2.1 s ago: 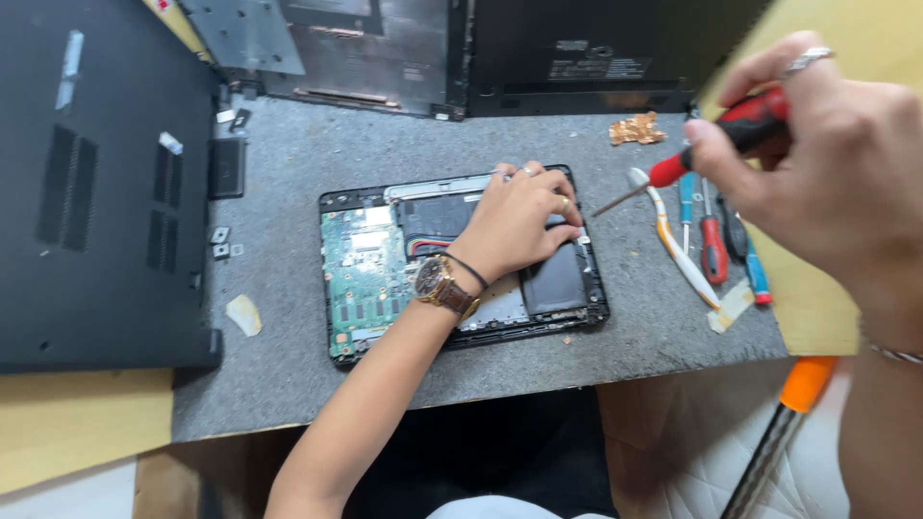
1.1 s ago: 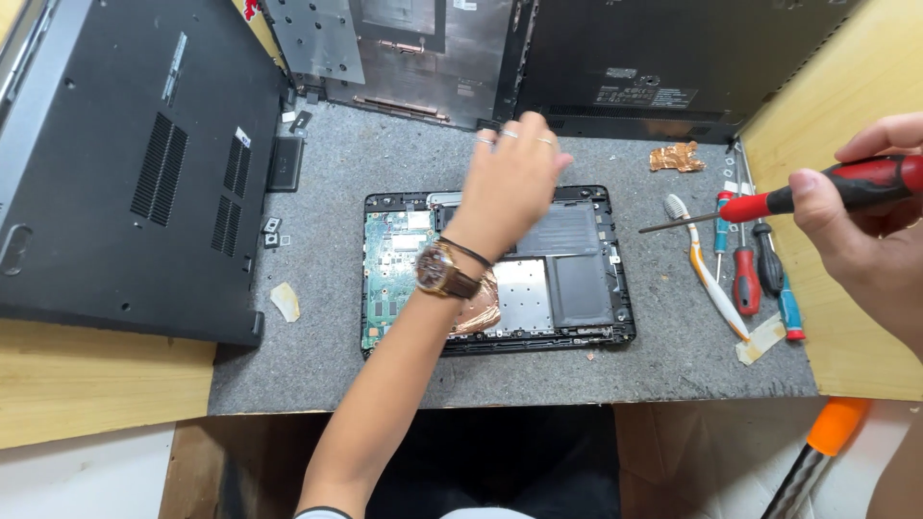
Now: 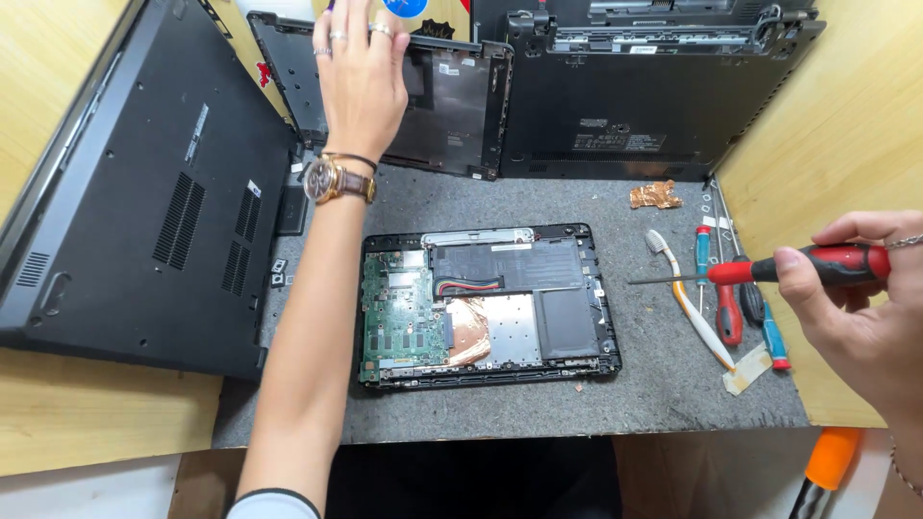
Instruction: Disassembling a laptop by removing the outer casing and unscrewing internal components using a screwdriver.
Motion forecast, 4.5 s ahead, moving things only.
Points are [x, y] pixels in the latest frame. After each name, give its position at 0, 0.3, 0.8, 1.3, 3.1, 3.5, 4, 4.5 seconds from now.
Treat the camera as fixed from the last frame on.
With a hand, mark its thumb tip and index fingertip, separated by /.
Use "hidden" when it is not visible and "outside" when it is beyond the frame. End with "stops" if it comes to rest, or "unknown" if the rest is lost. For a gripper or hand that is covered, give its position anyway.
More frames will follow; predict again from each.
red and black screwdriver: [759, 270] [741, 287] [740, 294] [736, 302] outside [609, 454] [578, 414] [633, 442]
laptop bottom cover with silver lining: [397, 98] [394, 102] [403, 153] [391, 143] [698, 310] [682, 287] stops
opened laptop with exposed motherboard: [486, 306] [486, 306] [486, 306] [486, 306] [486, 306] [486, 306] [475, 301] [445, 303]
left hand: [400, 30]/[392, 11] [401, 25]/[404, 32] [414, 55]/[412, 50] [391, 24]/outside [810, 203]/[805, 236] [353, 290]/[356, 289] [352, 354]/[363, 344] [497, 316]/[489, 318]
right hand: [777, 260]/[826, 235] [761, 273]/[801, 258] [763, 284]/[805, 269] [761, 296]/[802, 271] [832, 509]/outside [580, 436]/[575, 478] [556, 392]/[559, 413] [604, 410]/[601, 446]

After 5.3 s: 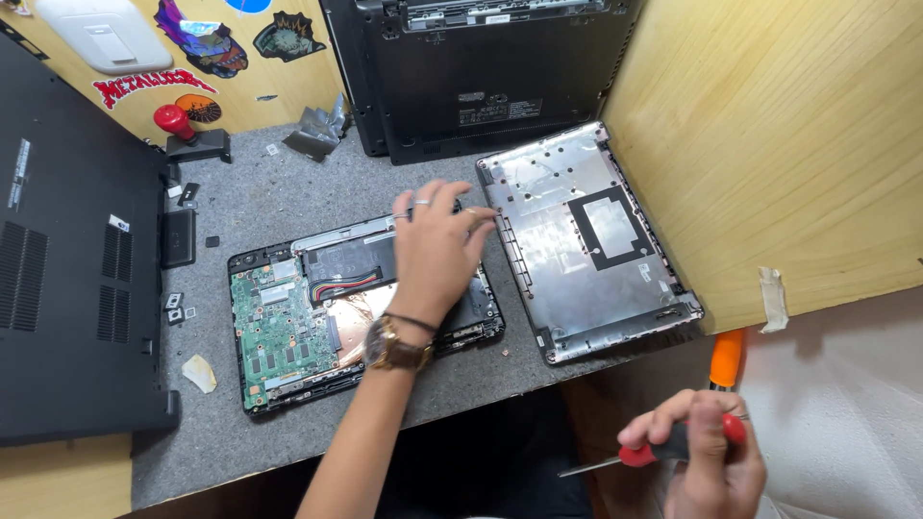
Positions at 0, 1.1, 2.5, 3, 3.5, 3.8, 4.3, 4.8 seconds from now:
red and black screwdriver: [659, 451] [530, 290] [519, 276] [509, 295] [506, 297] [507, 298] [465, 317] [462, 312]
left hand: [493, 228]/[491, 218] [222, 332]/[231, 314] [228, 330]/[238, 316] stops
right hand: [709, 401]/[682, 415] [540, 287]/[571, 258] [550, 287]/[575, 236] [537, 303]/[559, 255] [528, 310]/[552, 260] [525, 310]/[551, 257] [487, 338]/[515, 290] [484, 328]/[508, 281]

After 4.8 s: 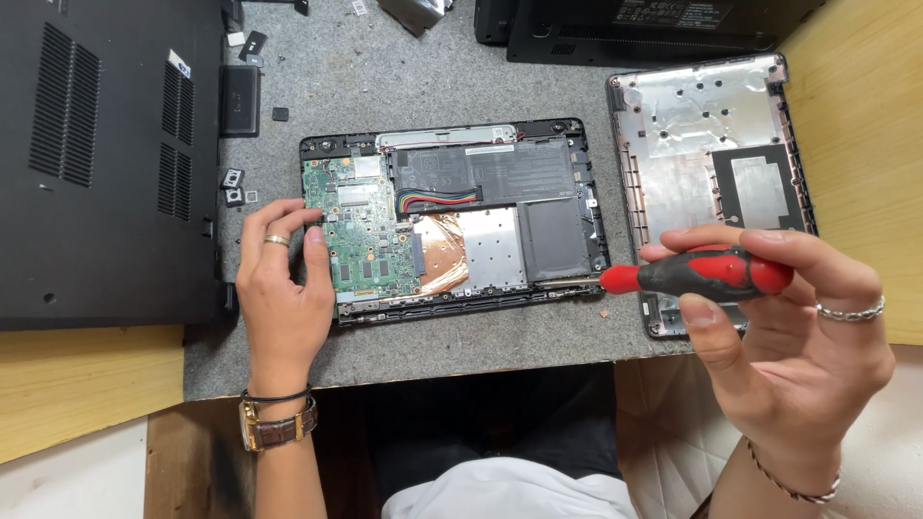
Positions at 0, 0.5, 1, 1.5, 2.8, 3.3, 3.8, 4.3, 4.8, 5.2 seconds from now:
red and black screwdriver: [659, 275] [665, 279] [659, 277] [616, 257] [619, 274] [618, 266] [614, 274] [620, 278] [624, 279] [629, 284]
left hand: [310, 231]/[318, 216] [310, 231]/[318, 216] [310, 231]/[318, 216] [520, 277]/[517, 216] [586, 299]/[577, 272] [572, 293]/[577, 277] [581, 297]/[551, 287] [559, 288]/[571, 276] [562, 286]/[573, 281] [567, 287]/[581, 285]
right hand: [689, 302]/[759, 251] [694, 306]/[761, 256] [688, 302]/[753, 254] [626, 258]/[680, 200] [600, 265]/[628, 225] [579, 265]/[640, 213] [574, 258]/[647, 219] [590, 245]/[659, 260] [593, 238]/[668, 251] [596, 244]/[680, 264]

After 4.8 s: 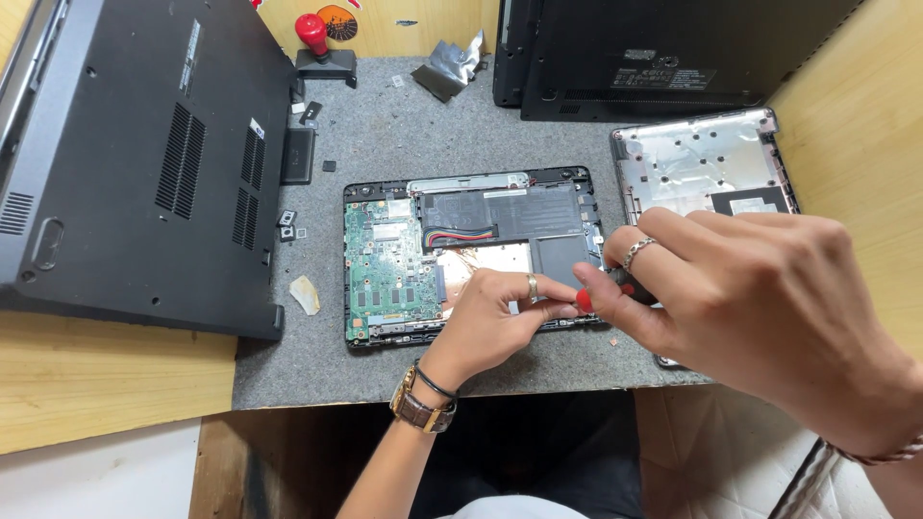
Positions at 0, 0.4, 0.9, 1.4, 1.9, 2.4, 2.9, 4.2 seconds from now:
red and black screwdriver: [611, 291] [616, 296] [617, 298] [615, 297] [615, 299] [610, 305] [648, 301] [793, 289]
left hand: [569, 309]/[578, 304] [574, 309]/[585, 307] [576, 309]/[586, 309] [574, 308]/[580, 307] [575, 310]/[583, 311] [584, 313]/[565, 306] [551, 323]/[558, 307] [551, 306]/[546, 306]
right hand: [584, 257]/[648, 267] [585, 261]/[658, 278] [587, 265]/[663, 284] [586, 264]/[655, 283] [587, 264]/[652, 278] [581, 305]/[598, 285] [629, 300]/[643, 272] [803, 286]/[825, 243]

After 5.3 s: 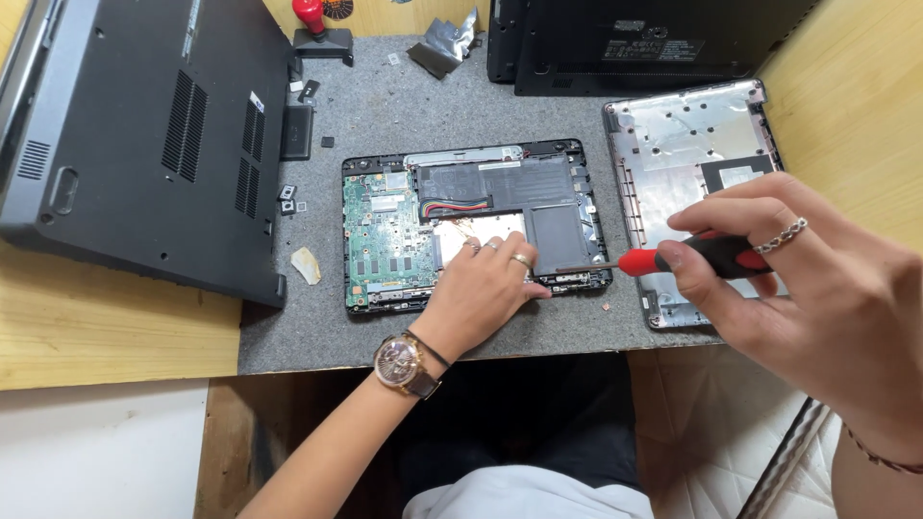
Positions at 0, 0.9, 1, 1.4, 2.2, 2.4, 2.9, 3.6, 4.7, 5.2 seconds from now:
red and black screwdriver: [663, 259] [616, 268] [593, 266] [587, 261] [576, 252] [589, 244] stops
left hand: [551, 292]/[529, 263] [532, 282]/[533, 259] [545, 284]/[556, 249] [547, 279]/[537, 294] [553, 275]/[552, 276] [565, 285]/[552, 262] [554, 278]/[556, 271] [553, 277]/[555, 273] [558, 278]/[555, 278] [560, 278]/[559, 266]
right hand: [668, 246]/[683, 232] [605, 269]/[618, 239] [579, 273]/[582, 232] [517, 274]/[579, 229] [545, 273]/[558, 195] [551, 261]/[587, 204] [572, 240]/[602, 209] [574, 238]/[600, 208] [584, 240]/[592, 207] [582, 259]/[580, 189]

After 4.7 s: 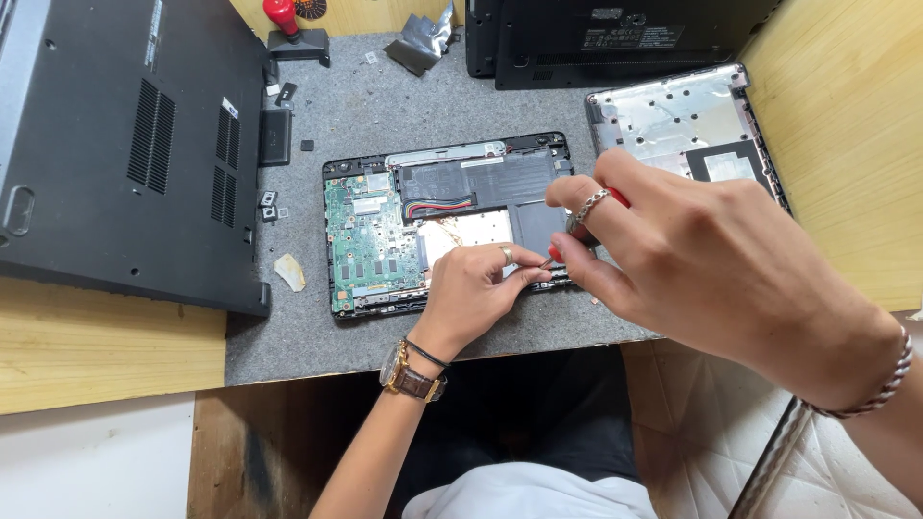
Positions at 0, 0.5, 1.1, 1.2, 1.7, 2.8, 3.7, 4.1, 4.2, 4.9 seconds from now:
red and black screwdriver: [571, 234] [571, 234] [571, 221] [559, 211] [645, 196] [848, 251] [465, 169] [451, 165] stops
left hand: [544, 272]/[542, 272] [546, 272]/[545, 260] [555, 273]/[541, 270] [560, 276]/[538, 267] [527, 278]/[534, 273] [622, 208]/[635, 202] [349, 280]/[340, 256] stops
right hand: [562, 233]/[569, 199] [561, 253]/[556, 182] [551, 239]/[552, 152] [551, 245]/[548, 162] [639, 230]/[679, 123] [874, 260]/[905, 232] [472, 177]/[496, 112] [453, 175]/[466, 110] stops

